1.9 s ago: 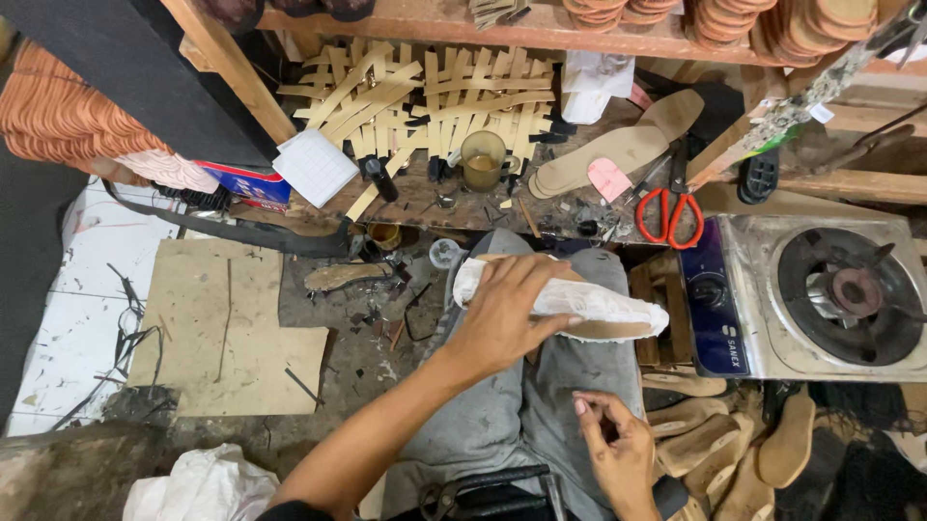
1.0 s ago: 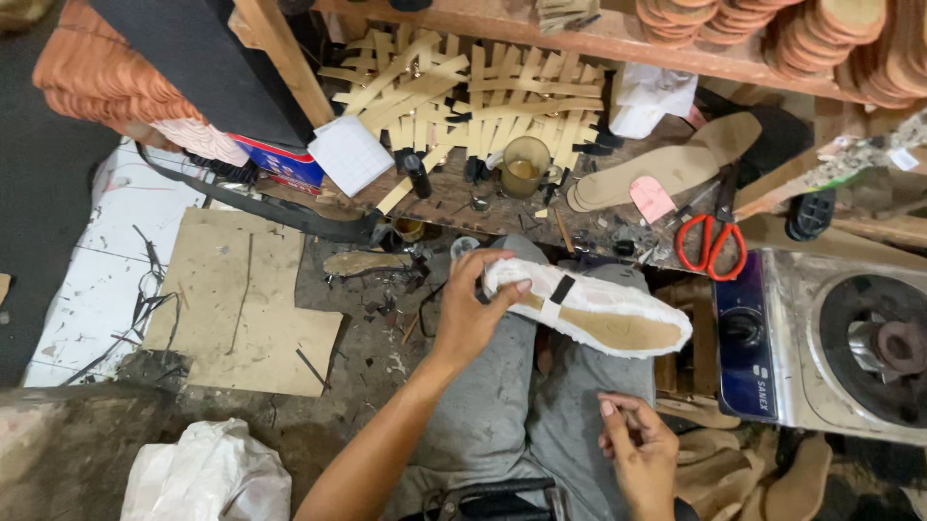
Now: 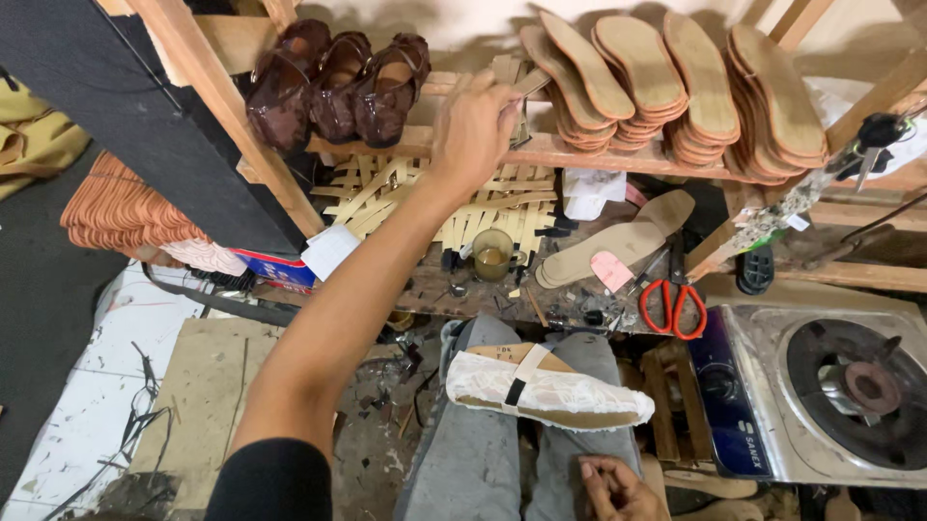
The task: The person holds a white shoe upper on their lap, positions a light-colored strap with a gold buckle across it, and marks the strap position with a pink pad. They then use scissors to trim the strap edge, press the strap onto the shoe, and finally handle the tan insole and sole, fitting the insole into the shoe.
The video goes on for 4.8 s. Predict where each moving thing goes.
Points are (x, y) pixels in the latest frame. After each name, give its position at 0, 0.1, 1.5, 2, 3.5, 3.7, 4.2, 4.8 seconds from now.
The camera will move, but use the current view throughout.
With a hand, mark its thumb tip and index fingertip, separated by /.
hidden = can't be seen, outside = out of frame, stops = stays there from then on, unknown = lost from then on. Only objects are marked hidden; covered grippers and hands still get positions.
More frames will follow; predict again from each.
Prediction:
white lace shoe on a wooden last: (545, 388) (545, 388) (545, 388) (545, 388) (550, 378) (552, 376) (560, 373) (541, 369)
tan cardboard strip: (516, 84) (520, 84) (531, 165) (554, 279) (687, 390) (651, 370) (511, 366) (534, 370)
tan cardboard strip: hidden hidden (539, 174) (596, 286) (697, 393) (656, 381) (648, 454) outside
left hand: (512, 113)/(507, 104) (517, 97)/(507, 87) (527, 209)/(529, 181) (549, 314)/(557, 286) (489, 360)/(478, 331) (494, 354)/(485, 331) (468, 346)/(485, 333) (480, 347)/(471, 324)
right hand: (588, 470)/(584, 464) (588, 465)/(584, 460) (646, 441)/(644, 425) (590, 368)/(590, 334) (721, 381)/(718, 364) (650, 368)/(647, 333) (516, 373)/(511, 351) outside/(646, 520)

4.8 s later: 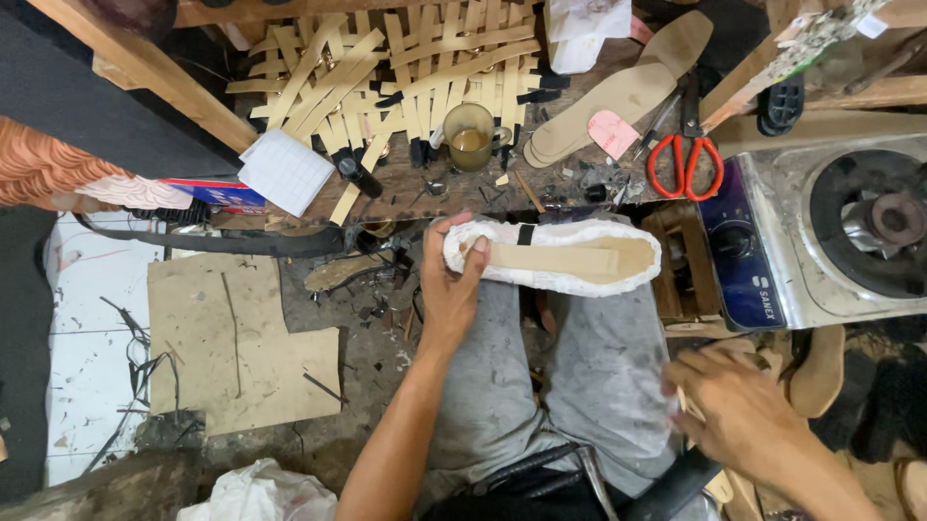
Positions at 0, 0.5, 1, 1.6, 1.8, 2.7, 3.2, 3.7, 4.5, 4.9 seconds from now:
white lace shoe on a wooden last: (552, 255) (576, 252) (579, 252) (580, 247) (578, 244) (585, 255) stops
tan cardboard strip: (547, 259) (569, 245) (563, 243) (562, 248) (561, 246) (569, 258) (598, 256) (597, 254) (577, 257) (565, 254)
tan cardboard strip: (682, 401) (698, 409) (685, 291) (672, 172) (708, 187) (696, 140) stops
cobbler's hammer with black handle: (666, 489) (666, 489) (666, 489) (666, 489) (666, 489) (615, 405) (590, 307) (603, 308) (766, 447) (672, 349)
left hand: (481, 243)/(466, 218) (501, 235)/(490, 212) (555, 259)/(494, 214) (549, 260)/(486, 217) (531, 257)/(486, 218) (468, 231)/(496, 225) (472, 229)/(499, 224) (486, 227)/(497, 218) (515, 236)/(500, 222) (515, 232)/(498, 220)
right hand: (677, 418)/(674, 386) (675, 426)/(669, 392) (633, 259)/(620, 234) (728, 218)/(719, 203) (730, 230)/(727, 214) (647, 451)/(649, 416) (576, 325)/(587, 292) (583, 324)/(588, 309) (663, 389)/(667, 357) (631, 360)/(635, 349)

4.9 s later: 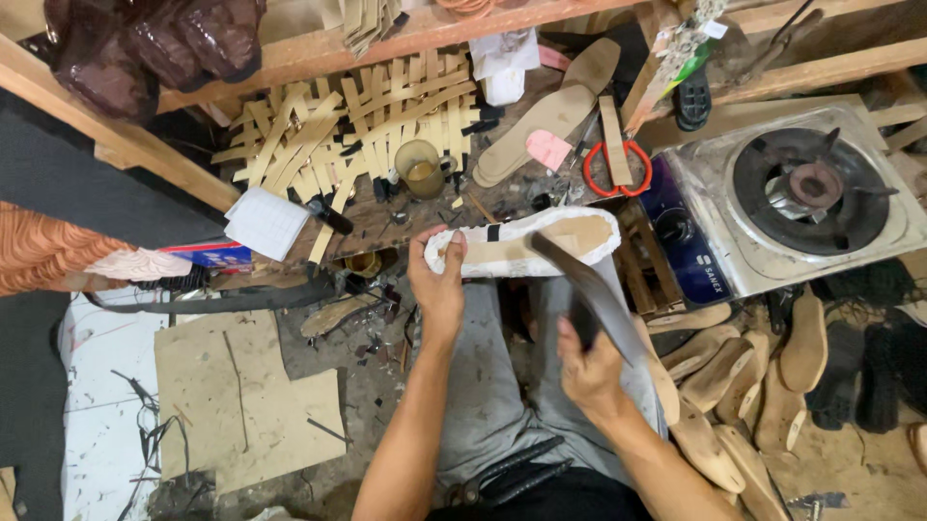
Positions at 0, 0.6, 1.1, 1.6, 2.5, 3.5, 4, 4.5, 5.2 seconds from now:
white lace shoe on a wooden last: (521, 243) (523, 240) (524, 238) (523, 238) (529, 236) (526, 279) (559, 325) (534, 324) (528, 328)
cobbler's hammer with black handle: (587, 307) (646, 290) (678, 263) (709, 382) (498, 295) (673, 488) stops
left hand: (459, 237)/(445, 230) (455, 238)/(446, 229) (456, 237)/(447, 228) (436, 238)/(444, 234) (419, 239)/(446, 231) (423, 256)/(453, 245) (530, 360)/(529, 298) (463, 263)/(512, 243) (453, 227)/(537, 231)
right hand: (560, 326)/(566, 318) (611, 301)/(611, 310) (617, 287)/(617, 302) (594, 335)/(594, 310) (503, 319)/(512, 305) (596, 314)/(598, 252) (609, 298)/(631, 234) (549, 414)/(591, 357) (547, 420)/(581, 361)

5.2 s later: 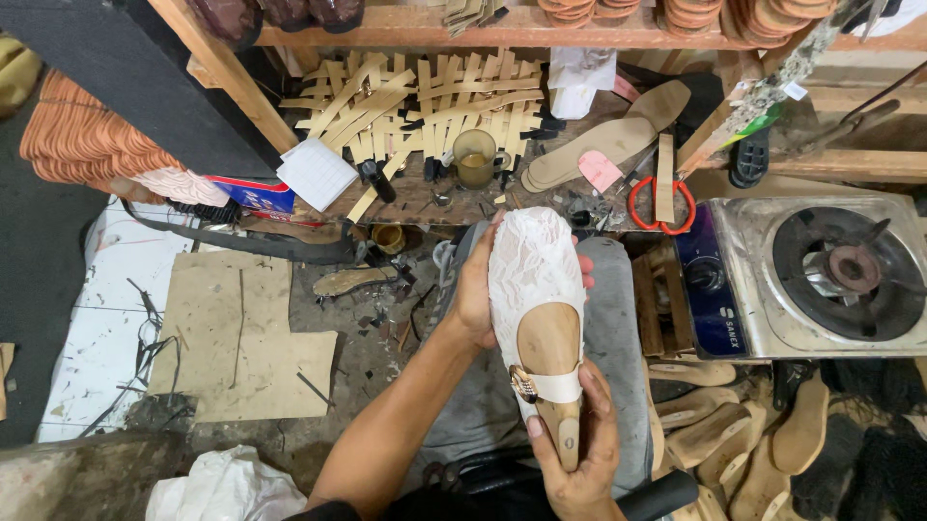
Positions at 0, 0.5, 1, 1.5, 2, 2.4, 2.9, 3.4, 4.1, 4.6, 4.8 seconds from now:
white lace shoe on a wooden last: (540, 326) (545, 329) (557, 350) (579, 339) (573, 294) (570, 278) (577, 280) (507, 258) (513, 264) (515, 260) (529, 258)
tan cardboard strip: hidden hidden (571, 376) (589, 372) hidden hidden hidden hidden hidden hidden hidden
left hand: (494, 214)/(572, 236) (494, 227)/(546, 229) (556, 300)/(555, 270) (540, 281)/(543, 245) (527, 283)/(537, 271) (573, 240)/(563, 240) (561, 235)/(555, 227) (463, 241)/(529, 258) (465, 248)/(515, 243) (474, 248)/(505, 234) (484, 267)/(495, 235)
right hand: (536, 418)/(584, 369) (563, 412)/(573, 359) (594, 393)/(537, 377) (624, 376)/(568, 356) (620, 311)/(602, 295) (608, 278)/(585, 278) (605, 282)/(587, 275) (584, 311)/(581, 286) (597, 298)/(590, 290) (596, 308)/(585, 292) (577, 328)/(593, 287)

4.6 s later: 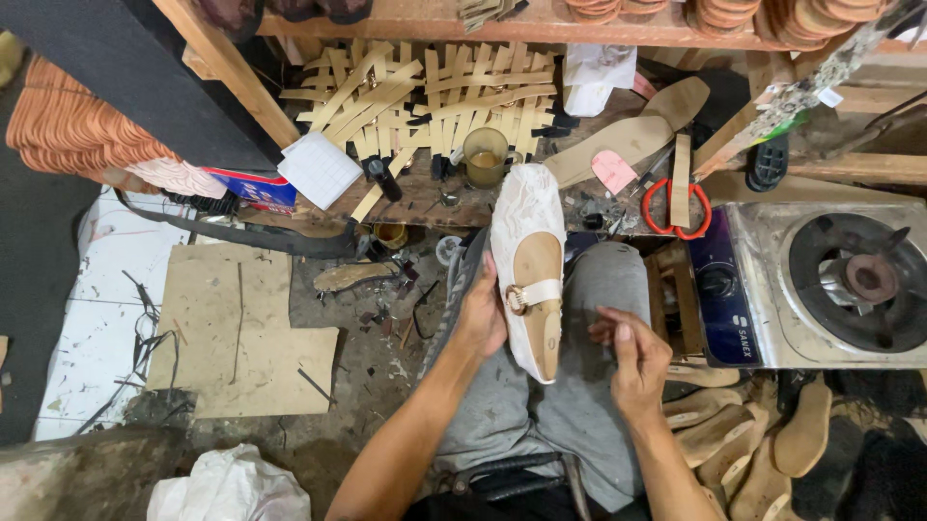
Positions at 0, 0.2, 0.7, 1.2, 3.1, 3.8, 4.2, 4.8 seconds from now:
white lace shoe on a wooden last: (529, 269) (545, 271) (540, 290) (541, 288) (625, 334) (737, 264) outside outside
left hand: (486, 257)/(518, 241) (499, 281)/(509, 245) (480, 305)/(473, 272) (478, 301)/(473, 271) unknown
right hand: (615, 325)/(603, 306) (594, 345)/(612, 302) (625, 324)/(639, 297) (624, 323)/(637, 296) (706, 448)/(661, 397) (820, 365)/(744, 288) outside outside

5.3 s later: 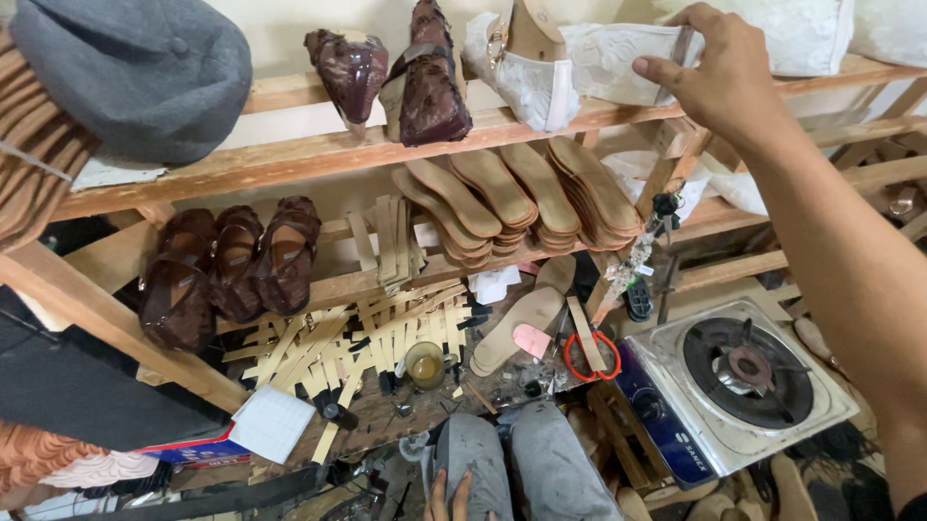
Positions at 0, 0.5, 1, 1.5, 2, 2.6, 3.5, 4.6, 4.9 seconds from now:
long thin metal rod: hidden hidden (631, 357) (669, 352) (922, 513) outside outside hidden hidden
left hand: (496, 496)/(469, 461) outside/(464, 479) outside/(464, 482) outside/(459, 483) outside/(450, 495) outside/(459, 508) outside/(474, 510) (470, 520)/(415, 478) (491, 520)/(436, 476)
right hand: (633, 68)/(671, 30) (689, 88)/(719, 74) (583, 400)/(579, 400) (607, 388)/(619, 387) outside outside outside outside/(539, 436) (556, 518)/(558, 451)

